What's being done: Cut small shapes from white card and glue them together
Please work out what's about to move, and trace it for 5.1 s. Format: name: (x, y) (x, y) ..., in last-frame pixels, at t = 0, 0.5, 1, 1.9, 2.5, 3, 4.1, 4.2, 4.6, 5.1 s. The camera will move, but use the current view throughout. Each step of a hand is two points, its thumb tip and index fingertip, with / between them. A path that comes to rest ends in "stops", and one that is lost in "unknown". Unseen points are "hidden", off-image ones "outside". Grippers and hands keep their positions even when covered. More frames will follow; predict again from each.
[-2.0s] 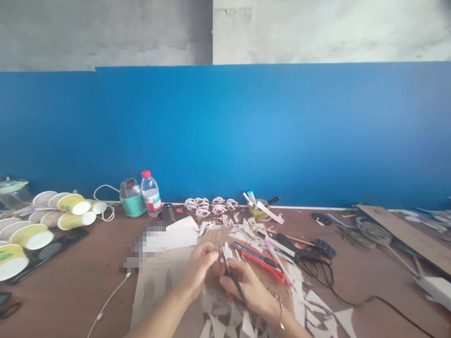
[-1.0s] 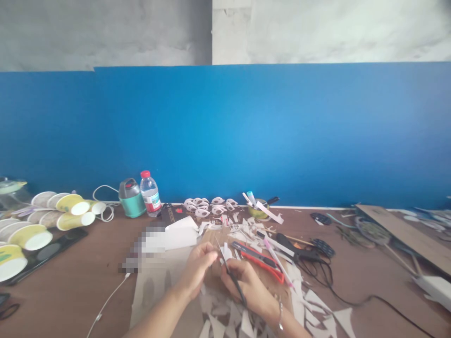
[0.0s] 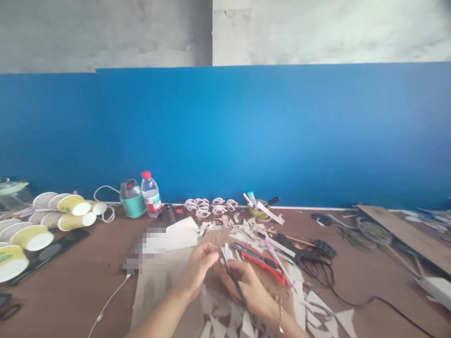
black-handled scissors: (229, 269) (229, 269) (229, 269) (235, 268) (236, 265) (238, 264) (241, 260) (241, 259) (240, 260) (232, 258)
left hand: (221, 254)/(216, 260) (222, 253)/(216, 260) (220, 253)/(217, 258) (225, 255)/(231, 265) (225, 258)/(228, 262) (219, 248)/(216, 257) (224, 264)/(225, 270) (223, 264)/(224, 270) (213, 250)/(213, 254) (216, 254)/(216, 259)
right hand: (220, 279)/(227, 285) (221, 278)/(228, 284) (219, 277)/(228, 285) (229, 268)/(225, 258) (228, 265)/(227, 257) (229, 260)/(228, 256) (236, 259)/(231, 254) (236, 259)/(231, 254) (235, 260)/(230, 252) (236, 266)/(229, 261)

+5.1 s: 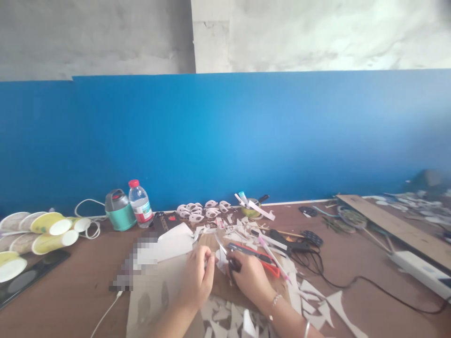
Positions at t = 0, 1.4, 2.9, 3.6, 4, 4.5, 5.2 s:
small white card piece: (214, 253) (216, 254) (219, 263) (221, 261) stops
left hand: (212, 257)/(213, 262) (215, 260)/(215, 265) (220, 267)/(225, 260) (219, 262)/(224, 264) (220, 262)/(222, 267) stops
right hand: (233, 267)/(226, 262) (234, 267)/(229, 265) (229, 265)/(225, 257) (228, 263)/(227, 264) (225, 263)/(229, 266) (225, 265)/(223, 258) (225, 267)/(225, 263)

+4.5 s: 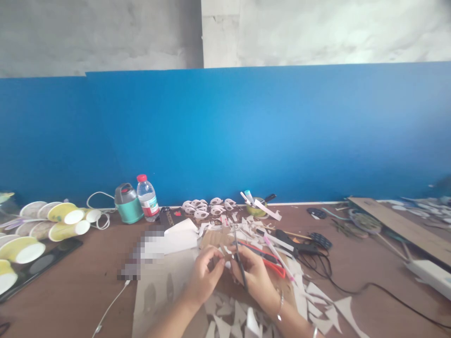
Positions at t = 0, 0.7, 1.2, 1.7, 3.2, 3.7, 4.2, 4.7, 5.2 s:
black-handled scissors: (239, 258) (235, 262) (236, 260) (240, 258) (231, 269) stops
right hand: (229, 262)/(227, 255) (229, 264)/(229, 260) (225, 266)/(230, 266) (228, 259)/(232, 262) (222, 279)/(226, 283) (223, 275)/(228, 284) (223, 278)/(228, 283) (222, 276)/(229, 284) (225, 277)/(229, 282)

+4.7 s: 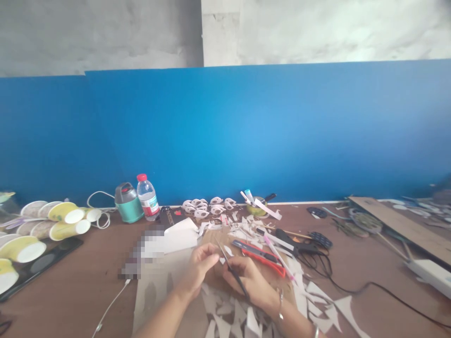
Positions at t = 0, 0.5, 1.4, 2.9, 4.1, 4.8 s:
left hand: (221, 255)/(219, 259) (220, 252)/(222, 257) (223, 254)/(221, 264) (223, 254)/(221, 263) (221, 253)/(222, 266) (202, 243)/(203, 235)
right hand: (222, 275)/(229, 283) (225, 276)/(229, 281) (222, 276)/(229, 283) (219, 278)/(227, 282) (225, 265)/(224, 252) (228, 264)/(224, 258)

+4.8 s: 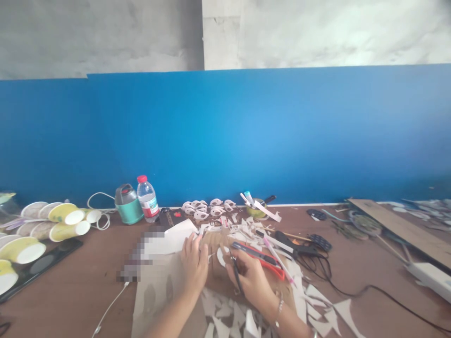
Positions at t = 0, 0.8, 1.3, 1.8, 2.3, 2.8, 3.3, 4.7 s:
white card sheet: (172, 240) (172, 241) (177, 238) (196, 234) stops
left hand: (201, 245)/(202, 237) (198, 243)/(200, 237) (200, 242)/(200, 233) (212, 249)/(216, 246) (222, 258)/(225, 262) (223, 259)/(224, 266) (223, 262)/(224, 268) (221, 262)/(225, 266)
right hand: (228, 266)/(224, 260) (228, 265)/(224, 259) (227, 265)/(224, 260) (227, 258)/(226, 255) (227, 264)/(224, 258) (231, 266)/(225, 263) (234, 269)/(228, 269) (232, 267)/(230, 271)

